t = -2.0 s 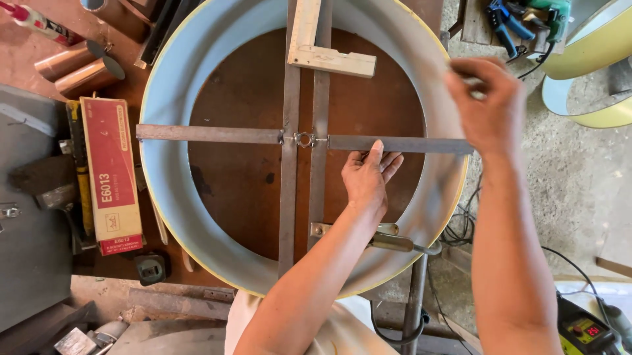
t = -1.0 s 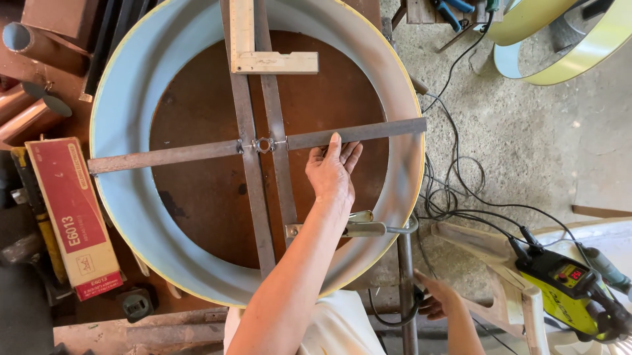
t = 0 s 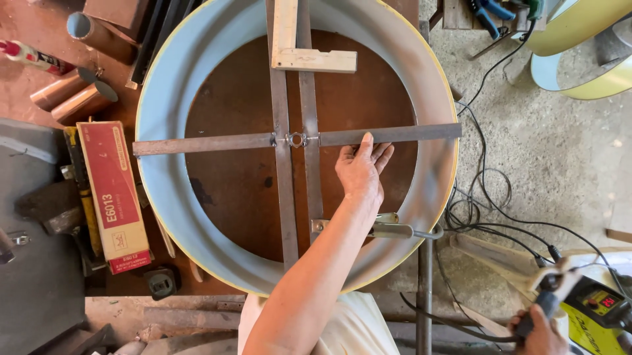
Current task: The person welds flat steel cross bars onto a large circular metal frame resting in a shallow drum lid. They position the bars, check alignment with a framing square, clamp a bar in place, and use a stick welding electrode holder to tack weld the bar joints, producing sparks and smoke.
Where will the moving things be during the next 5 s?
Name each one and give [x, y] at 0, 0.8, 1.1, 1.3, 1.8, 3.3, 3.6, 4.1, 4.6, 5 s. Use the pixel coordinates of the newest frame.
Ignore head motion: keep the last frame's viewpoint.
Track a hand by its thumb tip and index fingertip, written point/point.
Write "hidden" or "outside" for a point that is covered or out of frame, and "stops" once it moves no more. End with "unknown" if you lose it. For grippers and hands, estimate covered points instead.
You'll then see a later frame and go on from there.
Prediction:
welding electrode holder: [551, 294] [468, 266] [427, 239] [418, 236] [397, 227] [392, 223] [391, 221] [391, 221] [411, 221] [537, 260]
right hand: [536, 308]/[533, 308] [457, 313]/[469, 289] [426, 283]/[438, 267] [419, 278]/[430, 258] [401, 264]/[414, 251] [400, 262]/[411, 249] [399, 262]/[408, 248] [398, 261]/[409, 247] [413, 263]/[418, 256] [515, 291]/[509, 275]

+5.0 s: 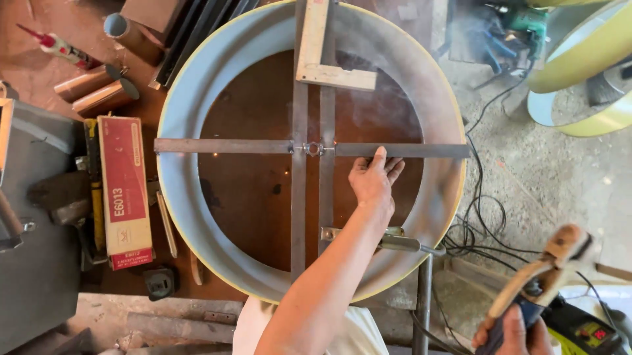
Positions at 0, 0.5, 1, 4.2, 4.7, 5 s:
welding electrode holder: [538, 281] [457, 325] [433, 317] hidden hidden hidden
framing square: [314, 67] [314, 67] [314, 67] [350, 107] stops
left hand: [381, 149]/[382, 151] [384, 147]/[383, 150] [400, 165]/[401, 173] unknown
right hand: [517, 311]/[510, 295] [458, 317]/[456, 319] [437, 306]/[430, 305] [363, 149]/[367, 129] stops

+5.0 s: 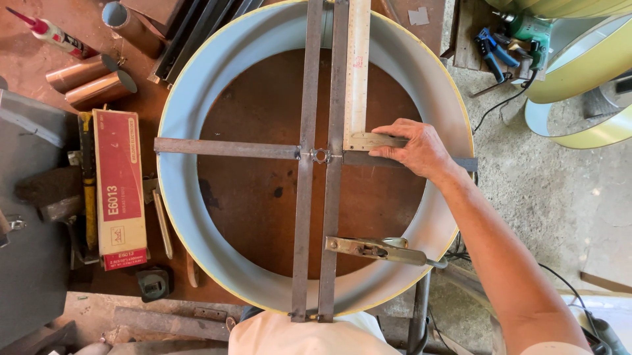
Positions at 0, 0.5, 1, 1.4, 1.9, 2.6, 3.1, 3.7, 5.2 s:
framing square: [357, 106] [359, 108] [360, 106] [360, 103] [358, 105] [355, 106] [355, 105] [354, 105] [400, 136]
right hand: [373, 155]/[374, 131] [377, 156]/[374, 132] [382, 156]/[373, 133] [382, 153]/[375, 129] [381, 154]/[373, 131] [378, 155]/[371, 130] [379, 154]/[371, 129] [379, 153]/[371, 128] [510, 165]/[513, 156]

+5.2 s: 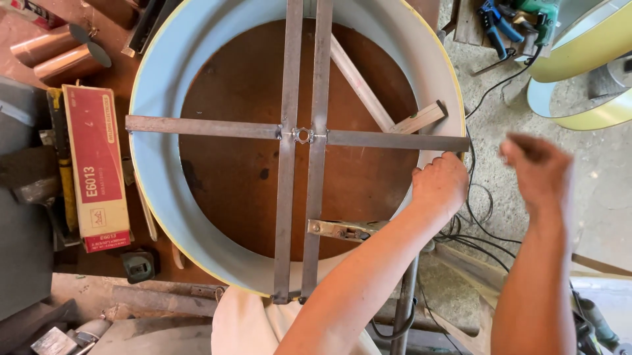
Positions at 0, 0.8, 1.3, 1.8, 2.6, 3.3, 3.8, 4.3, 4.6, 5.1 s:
welding electrode holder: hidden hidden [422, 300] [426, 292] [428, 290] [393, 244] [392, 239] [392, 239] [393, 238] [441, 247]
left hand: [453, 173]/[449, 168] [447, 305]/[424, 273] [278, 301]/[264, 298] [261, 307]/[252, 301] outside/[410, 350] [370, 295]/[370, 285] [370, 291]/[369, 281] [370, 289]/[369, 279] [371, 289]/[369, 279] [404, 232]/[396, 223]
right hand: [505, 147]/[509, 137] [498, 215]/[497, 217] [423, 279]/[416, 294] [432, 282]/[426, 283] [417, 338]/[435, 300] [393, 289]/[401, 277] [391, 285]/[397, 275] [391, 284]/[396, 273] [391, 284]/[396, 272] [422, 288]/[421, 279]

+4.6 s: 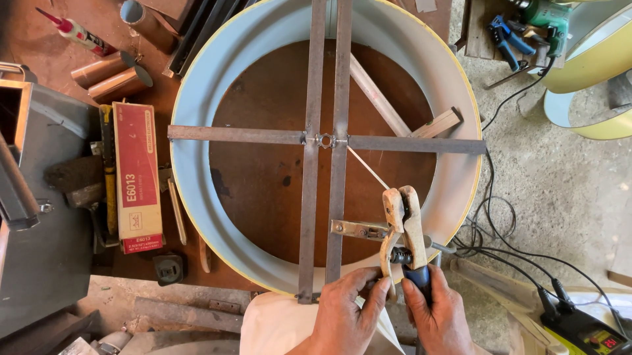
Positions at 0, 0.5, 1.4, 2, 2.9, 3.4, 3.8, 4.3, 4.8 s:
welding electrode holder: [408, 240] [455, 246] [422, 220] [418, 218] [412, 221] [497, 239] [532, 312] [500, 312] [485, 295]
short flat steel bar: [416, 144] [416, 144] [410, 143] [408, 143] [404, 146] [409, 146] [390, 150] [414, 144] [404, 141]
left hand: [387, 282]/[386, 274] [418, 229]/[410, 222] [473, 143]/[466, 148] [473, 143]/[468, 149] [468, 145]/[467, 148] [471, 146]/[458, 148] [466, 156]/[454, 159] [463, 150]/[437, 144] [464, 140]/[422, 143]
right hand: [407, 283]/[412, 273] [437, 285]/[437, 278] [429, 267]/[428, 263] [426, 261]/[425, 262] [424, 265]/[425, 264] [477, 285]/[472, 278] [498, 343]/[498, 337] [465, 332]/[472, 332] [451, 310]/[464, 310]

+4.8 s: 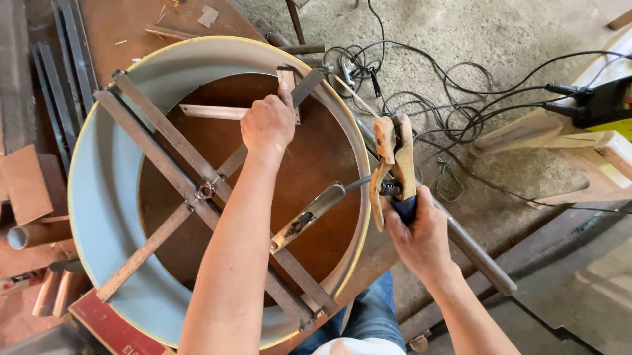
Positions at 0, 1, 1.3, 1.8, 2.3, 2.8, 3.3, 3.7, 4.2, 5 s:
welding electrode holder: [396, 170] [395, 174] [391, 172] [387, 169] [386, 169] [384, 168] [380, 171] [383, 173] [517, 184] [422, 154]
left hand: [286, 84]/[278, 114] [272, 88]/[270, 122] [271, 88]/[270, 122] [270, 87]/[272, 124] [269, 86]/[271, 121] [268, 87]/[270, 123] [269, 88]/[269, 121] [270, 89]/[271, 126] [286, 96]/[282, 125] [282, 96]/[285, 121]
right hand: [388, 205]/[399, 195] [395, 200]/[404, 189] [391, 199]/[403, 190] [388, 197]/[396, 183] [387, 197]/[395, 182] [386, 197]/[394, 185] [381, 200]/[391, 185] [386, 201]/[397, 188] [500, 197]/[503, 199] [322, 71]/[319, 40]

